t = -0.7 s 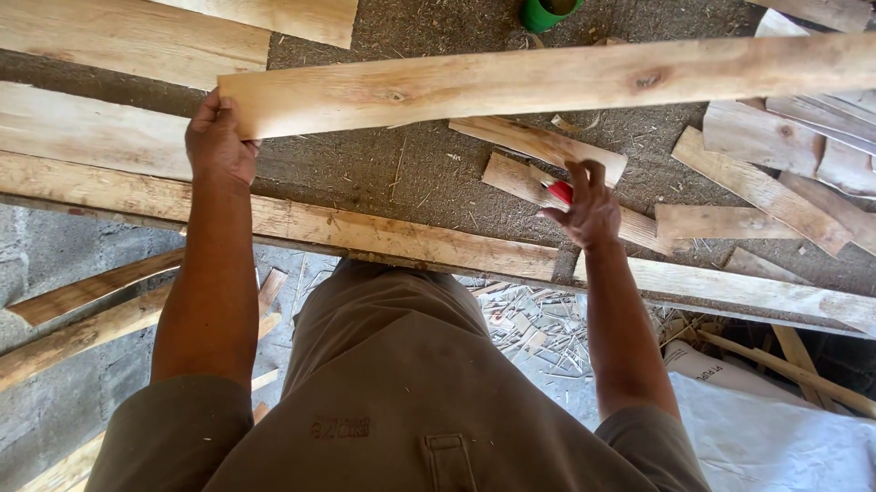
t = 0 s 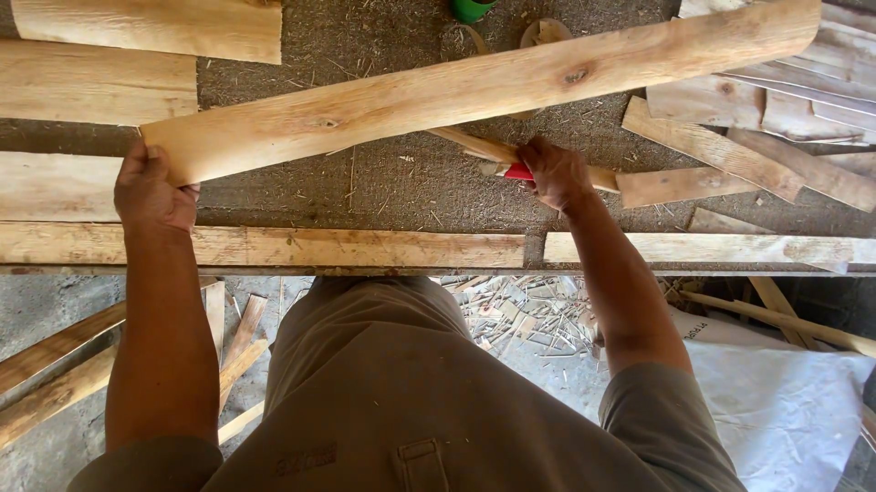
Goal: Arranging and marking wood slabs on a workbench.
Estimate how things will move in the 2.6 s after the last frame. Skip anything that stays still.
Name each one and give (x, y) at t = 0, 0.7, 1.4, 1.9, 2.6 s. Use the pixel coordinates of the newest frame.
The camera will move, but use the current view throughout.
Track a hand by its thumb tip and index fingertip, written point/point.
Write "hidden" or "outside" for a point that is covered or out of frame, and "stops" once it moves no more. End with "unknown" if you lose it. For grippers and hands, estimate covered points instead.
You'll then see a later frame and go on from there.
long wood slab with two knots: (486, 86) (503, 134) (476, 167) (447, 172) (469, 174)
red utility knife: (517, 172) (605, 182) (583, 219) (534, 211) (483, 175)
short wood strip: (506, 154) hidden hidden (582, 155) (582, 155)
flat tan wood offcut: (684, 186) (723, 173) stops
left hand: (155, 145)/(150, 131) (206, 133)/(203, 123) (203, 135)/(202, 126) (190, 141)/(181, 136) (443, 194)/(461, 166)
right hand: (528, 188)/(518, 154) (617, 188)/(616, 173) (600, 226)/(603, 222) (534, 223)/(539, 213) (483, 201)/(489, 171)

